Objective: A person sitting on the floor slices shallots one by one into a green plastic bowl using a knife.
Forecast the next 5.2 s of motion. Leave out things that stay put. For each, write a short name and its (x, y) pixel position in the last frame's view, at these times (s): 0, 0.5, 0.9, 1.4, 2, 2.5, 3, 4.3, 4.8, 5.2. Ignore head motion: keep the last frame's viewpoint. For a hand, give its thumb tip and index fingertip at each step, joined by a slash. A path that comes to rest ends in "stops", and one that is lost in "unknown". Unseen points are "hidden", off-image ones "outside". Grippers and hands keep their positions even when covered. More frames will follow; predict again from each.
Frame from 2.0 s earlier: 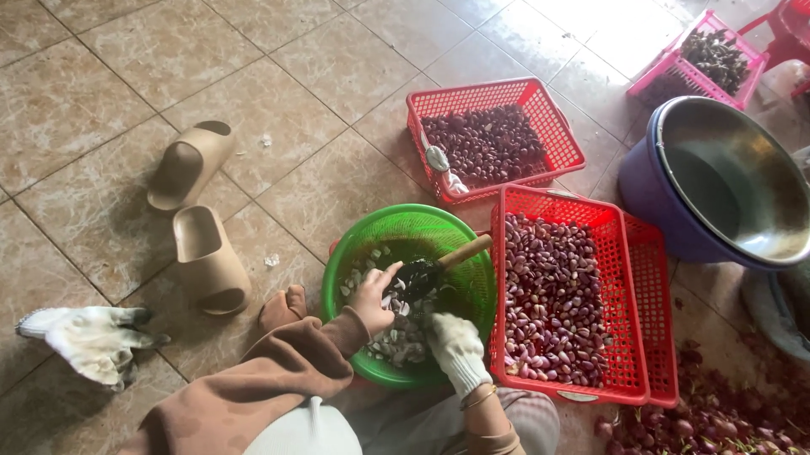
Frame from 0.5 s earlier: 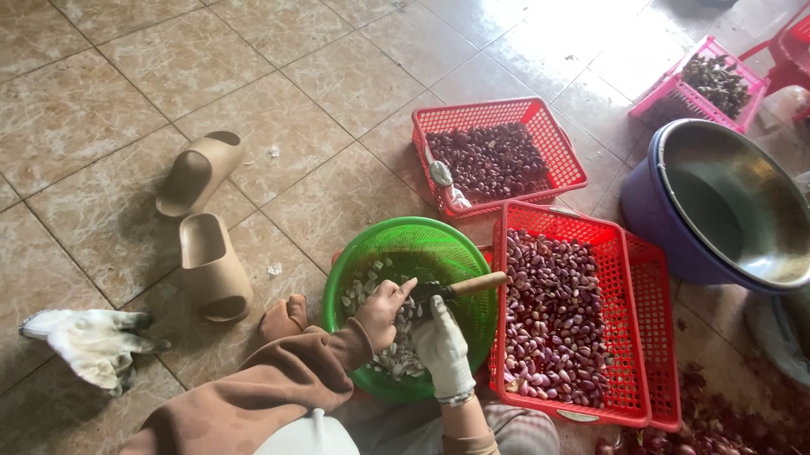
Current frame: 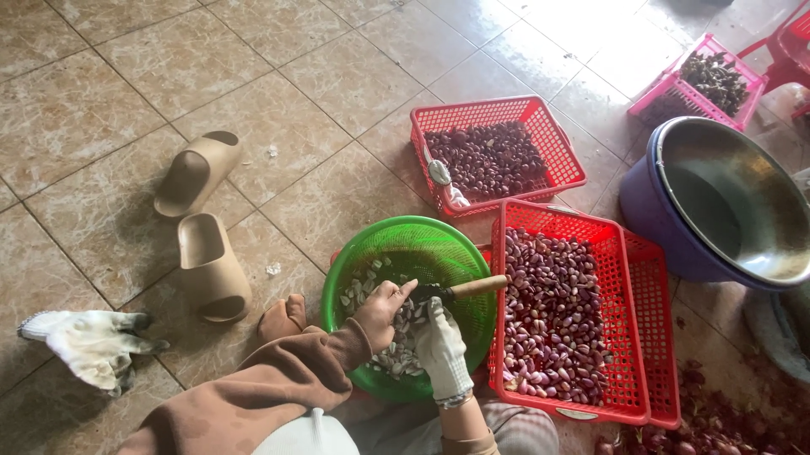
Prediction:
black slicer knife with wooden handle: (443, 292) (450, 291) (448, 286) (401, 247) (394, 241) (418, 275) (443, 302) (429, 275) (440, 293) (448, 294)
left hand: (380, 323)/(416, 281) (386, 335)/(416, 279) (393, 339)/(410, 271) (391, 305)/(373, 248) (390, 299)/(368, 246) (398, 320)/(399, 264) (389, 327)/(417, 285) (392, 325)/(401, 267) (395, 332)/(413, 282) (392, 332)/(419, 283)
right hand: (434, 312)/(431, 300) (435, 311)/(434, 301) (400, 311)/(411, 318) (397, 302)/(390, 303) (447, 335)/(450, 327) (439, 303)/(436, 285) (443, 310)/(433, 299) (535, 297)/(536, 289) (452, 306)/(435, 293) (441, 310)/(435, 296)

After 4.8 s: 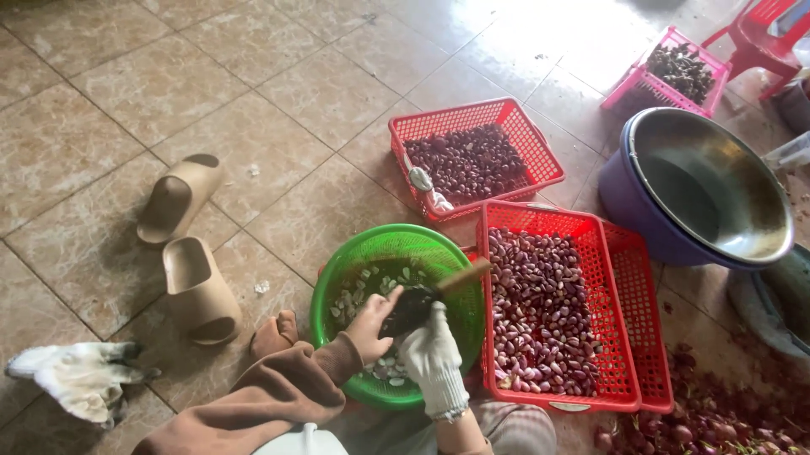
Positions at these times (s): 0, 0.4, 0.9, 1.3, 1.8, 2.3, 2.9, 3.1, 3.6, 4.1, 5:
black slicer knife with wooden handle: (428, 297) (436, 297) (435, 296) (434, 300) (417, 275) (417, 277) (445, 296) (444, 292) (420, 278) (356, 229) (423, 281)
left hand: (386, 339)/(400, 288) (383, 339)/(406, 288) (382, 336)/(404, 287) (380, 336)/(406, 289) (376, 318)/(387, 273) (374, 322)/(387, 272) (398, 341)/(415, 290) (390, 334)/(413, 286) (376, 322)/(390, 273) (356, 291)/(325, 243) (370, 321)/(389, 273)
right hand: (440, 309)/(423, 297) (431, 314)/(425, 301) (425, 308)/(421, 313) (423, 318)/(430, 321) (494, 289)/(504, 268) (512, 309)/(514, 305) (452, 311)/(439, 297) (439, 318)/(442, 297) (414, 319)/(421, 295) (365, 282)/(365, 281) (406, 311)/(412, 287)

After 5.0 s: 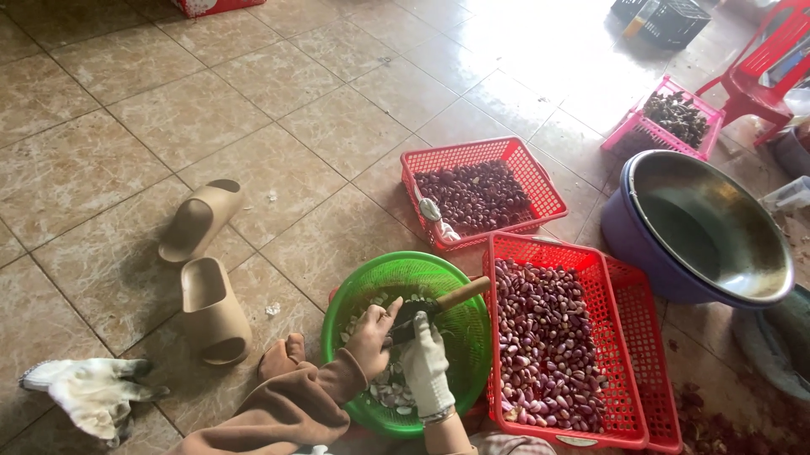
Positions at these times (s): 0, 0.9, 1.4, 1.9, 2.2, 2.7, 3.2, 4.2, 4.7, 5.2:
black slicer knife with wooden handle: (432, 308) (431, 310) (432, 318) (438, 322) (438, 323) (420, 295) (423, 301) (443, 315) stops
left hand: (379, 347)/(399, 300) (380, 352)/(400, 305) (379, 356)/(403, 311) (381, 358)/(409, 313) (381, 360)/(407, 312) (373, 342)/(388, 296) (380, 348)/(391, 299) (398, 360)/(413, 308) (390, 358)/(413, 307) (387, 358)/(408, 307)
right hand: (413, 338)/(420, 315) (429, 317)/(416, 317) (427, 326)/(411, 344) (425, 348)/(427, 324) (428, 330)/(421, 345) (512, 311)/(520, 294) (524, 353)/(525, 357) (455, 331)/(436, 318) (439, 325)/(429, 325) (433, 321)/(421, 335)

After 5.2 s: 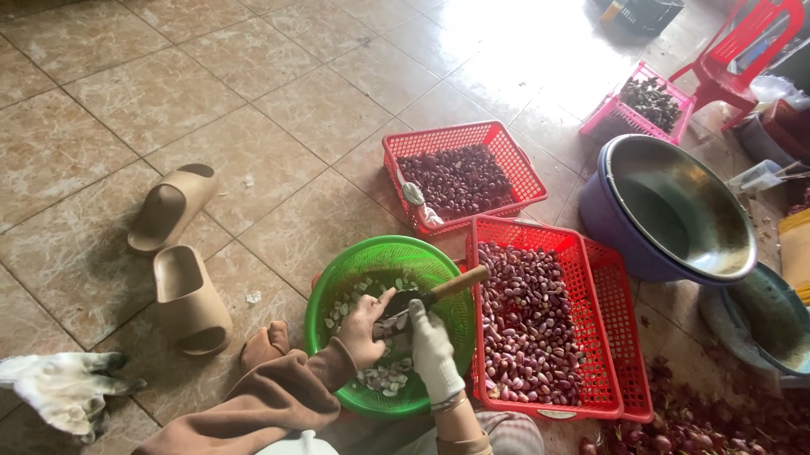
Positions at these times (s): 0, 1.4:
right hand: (418, 304)/(407, 318) (421, 323)/(419, 313)

